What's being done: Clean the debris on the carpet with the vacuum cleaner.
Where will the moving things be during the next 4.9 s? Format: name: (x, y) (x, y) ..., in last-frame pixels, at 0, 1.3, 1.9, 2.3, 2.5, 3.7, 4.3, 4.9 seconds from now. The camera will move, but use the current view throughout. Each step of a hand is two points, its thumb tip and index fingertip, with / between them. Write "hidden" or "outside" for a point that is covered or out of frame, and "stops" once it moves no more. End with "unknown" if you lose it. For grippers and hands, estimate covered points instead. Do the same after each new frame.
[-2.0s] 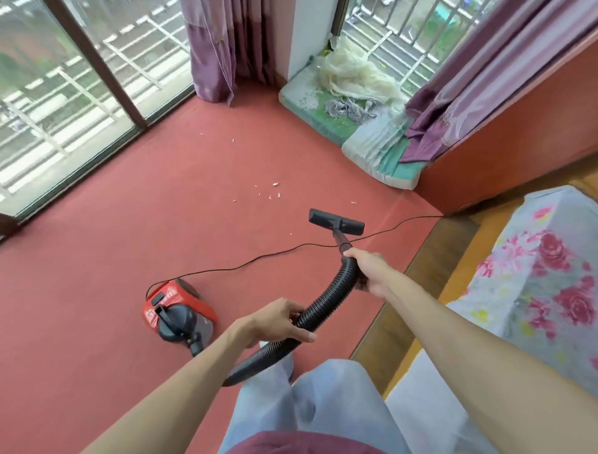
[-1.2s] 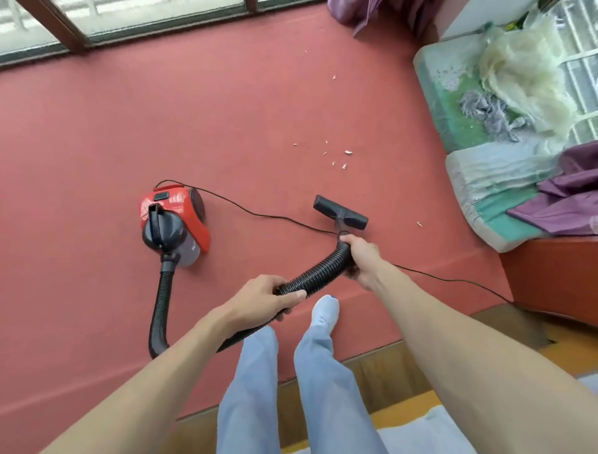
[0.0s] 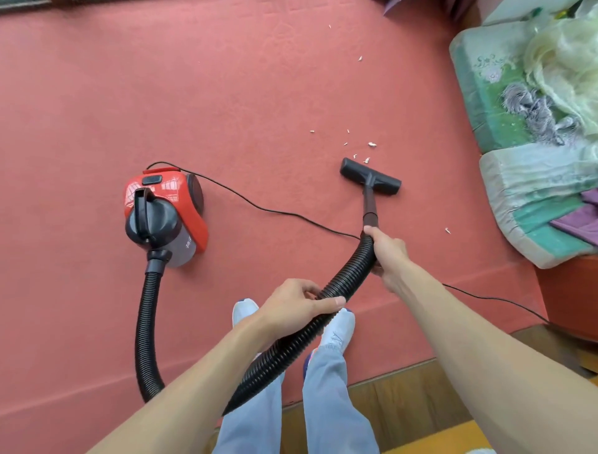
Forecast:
black vacuum cleaner hose with wand and floor nozzle: (361, 260) (340, 236) (318, 252) (309, 203) (305, 219) (315, 217) (348, 133) (359, 129)
left hand: (349, 302)/(334, 309) (318, 269)/(317, 278) (279, 304)/(294, 306) (298, 232)/(302, 242) (289, 242)/(281, 257) (283, 211)/(272, 243) (321, 134)/(318, 158) (339, 128)/(330, 148)
right hand: (364, 227)/(370, 240) (337, 206)/(345, 219) (311, 220)/(320, 234) (303, 166)/(312, 175) (305, 186)/(314, 194) (329, 191)/(337, 205) (360, 115)/(364, 129) (369, 109)/(371, 128)

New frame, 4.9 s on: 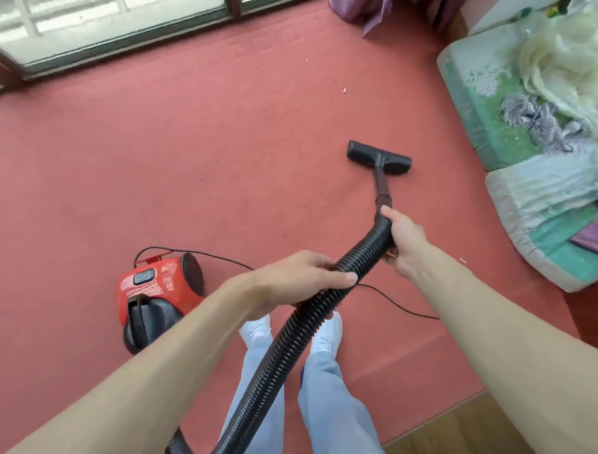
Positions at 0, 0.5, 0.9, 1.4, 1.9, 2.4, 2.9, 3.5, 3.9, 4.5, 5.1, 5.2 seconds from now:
black vacuum cleaner hose with wand and floor nozzle: (372, 246) (352, 216) (367, 160) (356, 101) (307, 75) (302, 73) (284, 75) (278, 73) (273, 63) (276, 70) (309, 96) (330, 110)
left hand: (355, 280)/(346, 290) (304, 232)/(305, 242) (338, 189)/(341, 196) (332, 124)/(337, 130) (284, 91)/(290, 111) (283, 88)/(283, 111) (256, 84)/(259, 116) (253, 80)/(257, 113) (257, 72)/(259, 94) (240, 75)/(247, 101) (255, 86)/(274, 98) (266, 95)/(285, 108)
right hand: (378, 208)/(380, 219) (366, 188)/(374, 205) (369, 132)/(373, 156) (359, 81)/(366, 98) (317, 54)/(325, 78) (299, 50)/(310, 75) (284, 58)/(299, 78) (282, 59)/(298, 69) (272, 41)/(285, 65) (283, 55)/(291, 75) (326, 83)/(324, 97) (344, 102)/(344, 118)

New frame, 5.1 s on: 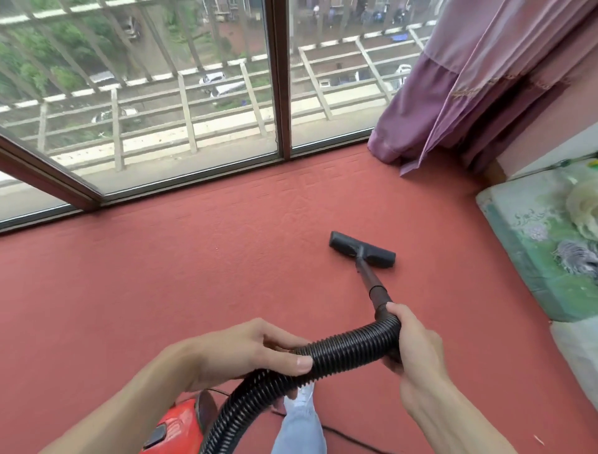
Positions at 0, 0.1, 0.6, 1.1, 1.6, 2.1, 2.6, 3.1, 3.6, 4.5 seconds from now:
black vacuum cleaner hose with wand and floor nozzle: (369, 342) (395, 370) outside outside outside outside outside outside outside outside
left hand: (315, 360)/(332, 357) (328, 385)/(346, 382) outside outside outside outside outside outside outside outside
right hand: (383, 306)/(381, 321) (406, 337)/(405, 352) (521, 428)/(505, 436) outside outside outside outside outside outside outside

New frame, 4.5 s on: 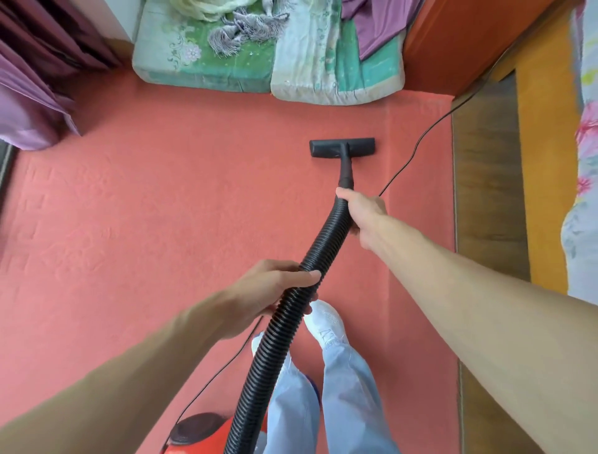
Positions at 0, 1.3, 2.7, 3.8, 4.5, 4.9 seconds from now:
black vacuum cleaner hose with wand and floor nozzle: (335, 232) outside (540, 225) (545, 265) outside outside
left hand: (319, 280)/(320, 285) outside (528, 267)/(523, 273) (548, 289)/(529, 306) outside outside
right hand: (336, 190)/(342, 199) (523, 397)/(514, 401) (493, 185)/(491, 194) (492, 218)/(488, 225) (437, 433)/(446, 442) outside

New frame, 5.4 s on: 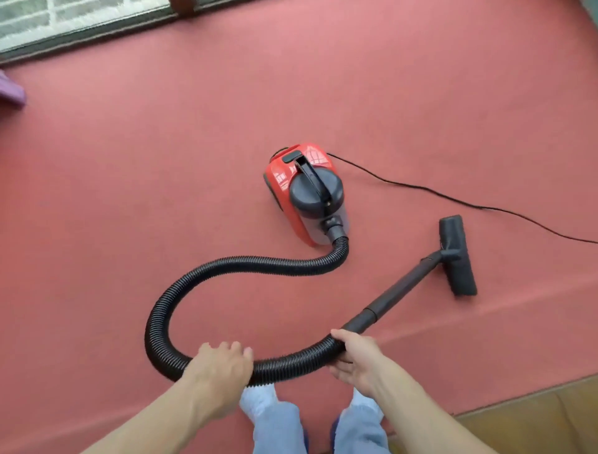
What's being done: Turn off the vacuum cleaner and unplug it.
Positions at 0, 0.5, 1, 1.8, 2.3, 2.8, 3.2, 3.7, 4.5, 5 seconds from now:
black vacuum cleaner hose with wand and floor nozzle: (320, 353) (275, 326) (288, 354) stops
left hand: (233, 372)/(241, 358) (211, 349)/(226, 340) (233, 334)/(236, 331) (203, 177)/(205, 192) (268, 126)/(262, 133) (268, 149)/(280, 149) (275, 162)/(291, 154) (275, 159)/(288, 163) outside unknown
right hand: (328, 334)/(332, 338) (295, 318)/(297, 320) (309, 318)/(310, 322) (316, 163)/(330, 180) (345, 145)/(349, 160) (297, 174)/(303, 158) (294, 188)/(306, 162) (291, 193)/(308, 164) (452, 81)/(440, 108) unknown

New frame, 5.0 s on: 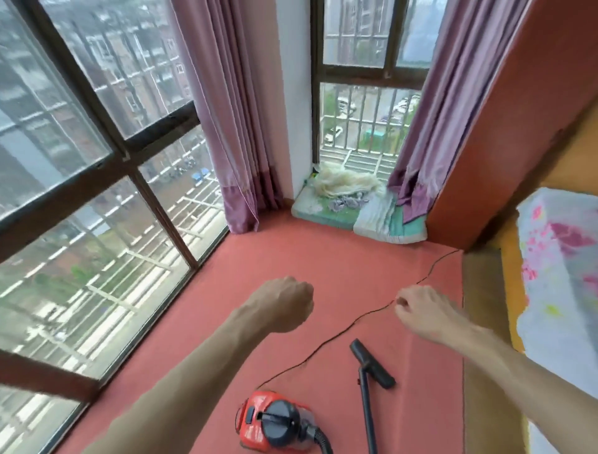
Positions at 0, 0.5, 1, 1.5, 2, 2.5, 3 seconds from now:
left hand: (306, 297)/(299, 304) (414, 281)/(392, 283) outside outside outside outside outside
right hand: (399, 303)/(401, 314) (581, 353)/(570, 369) outside outside outside outside outside

